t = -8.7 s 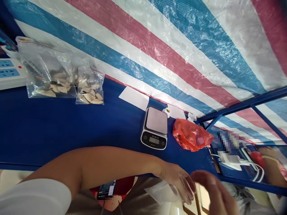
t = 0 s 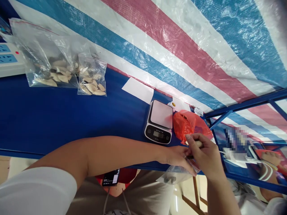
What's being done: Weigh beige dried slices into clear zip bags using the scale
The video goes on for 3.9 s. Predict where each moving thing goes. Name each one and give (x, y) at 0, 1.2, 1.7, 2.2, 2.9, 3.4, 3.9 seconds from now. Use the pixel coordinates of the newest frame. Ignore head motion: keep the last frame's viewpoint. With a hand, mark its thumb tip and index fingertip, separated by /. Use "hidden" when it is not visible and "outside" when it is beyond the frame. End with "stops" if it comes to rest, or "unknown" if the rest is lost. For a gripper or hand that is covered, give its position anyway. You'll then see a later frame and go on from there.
small clear zip bag: (177, 173) (177, 172) (177, 169) (189, 119) (182, 107) (170, 113) (169, 112)
handful of beige dried slices: (196, 146) (203, 149) (212, 173) (212, 133) (205, 123) (197, 132) (190, 140)
left hand: (197, 186)/(198, 167) (197, 179)/(199, 164) (200, 157)/(199, 158) (195, 156)/(191, 153) (191, 159)/(190, 156) (191, 159)/(190, 157) (185, 163)/(188, 161)
right hand: (187, 136)/(189, 142) (191, 141)/(192, 148) (195, 171)/(197, 174) (210, 121)/(217, 133) (197, 113)/(203, 117) (187, 121)/(188, 124) (193, 129)/(191, 133)

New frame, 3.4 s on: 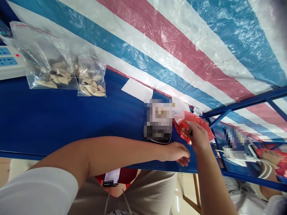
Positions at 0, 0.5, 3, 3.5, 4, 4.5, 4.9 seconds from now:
small clear zip bag: (170, 112) (168, 112) (168, 112) (164, 111) (166, 111) stops
handful of beige dried slices: (196, 131) (189, 139) hidden hidden hidden (191, 129) (203, 107)
left hand: (191, 158)/(190, 156) (185, 162)/(187, 160) unknown
right hand: (186, 121)/(187, 123) (192, 128)/(190, 132) (184, 109)/(183, 106) (169, 105)/(173, 100) (177, 98)/(183, 96) (190, 128)/(192, 123) (203, 107)/(209, 101)

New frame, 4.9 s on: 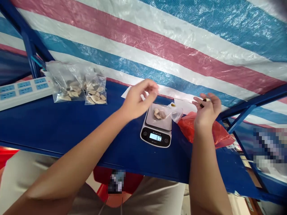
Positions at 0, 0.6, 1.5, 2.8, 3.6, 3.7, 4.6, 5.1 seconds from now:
small clear zip bag: (166, 113) (166, 112) (163, 119) (163, 119) (163, 119) (163, 119) (167, 114) (174, 115)
handful of beige dried slices: (203, 103) (191, 124) (193, 112) hidden hidden hidden (190, 107) (191, 109)
left hand: (158, 93)/(158, 92) (160, 121)/(162, 109) (140, 99)/(143, 99) (139, 98)/(133, 102) (141, 97)/(134, 99) (141, 96)/(129, 103) (176, 139)/(187, 112) (182, 126)/(187, 104)
right hand: (203, 104)/(209, 96) (182, 118)/(184, 122) (192, 107)/(191, 104) (196, 106)/(206, 118) (198, 106)/(205, 121) (193, 104)/(198, 118) (187, 106)/(196, 109) (193, 106)/(198, 109)

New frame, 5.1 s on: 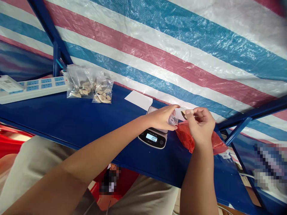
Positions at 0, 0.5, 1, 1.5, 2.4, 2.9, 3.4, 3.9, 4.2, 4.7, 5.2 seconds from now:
small clear zip bag: (170, 119) (168, 116) (158, 118) (160, 119) (169, 117) (166, 114) (164, 122) stops
handful of beige dried slices: (186, 113) (174, 114) hidden hidden hidden hidden hidden hidden hidden hidden hidden
left hand: (176, 129)/(182, 109) (175, 124)/(180, 102) (170, 125)/(179, 106) (164, 120)/(162, 116) (171, 132)/(169, 108) (162, 112)/(159, 108) (139, 100)/(138, 101) (136, 103)/(136, 101) stops
right hand: (187, 110)/(191, 114) (175, 112)/(172, 116) (167, 120)/(165, 121) (172, 116)/(167, 115) (181, 110)/(181, 112) (179, 109)/(180, 113) (181, 113)/(182, 126) (185, 112)/(183, 121) (184, 113)/(183, 120) stops

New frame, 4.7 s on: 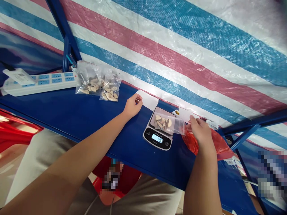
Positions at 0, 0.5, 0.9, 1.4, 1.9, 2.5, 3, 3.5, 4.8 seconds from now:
small clear zip bag: (170, 124) (170, 124) (170, 124) (173, 121) (179, 116) (169, 122) (169, 122) (169, 122) (167, 121)
left hand: (141, 103)/(141, 101) (141, 104)/(141, 101) (141, 104)/(141, 101) (141, 103)/(141, 101) (144, 103)/(143, 103) (144, 103)/(143, 102) (147, 103)/(136, 107) (145, 103)/(142, 103) (141, 106)/(145, 107)
right hand: (190, 116)/(188, 123) (190, 115)/(187, 123) (181, 117)/(182, 126) (188, 113)/(188, 120) (197, 109)/(195, 117) (195, 114)/(193, 125) (193, 113)/(205, 126) unknown

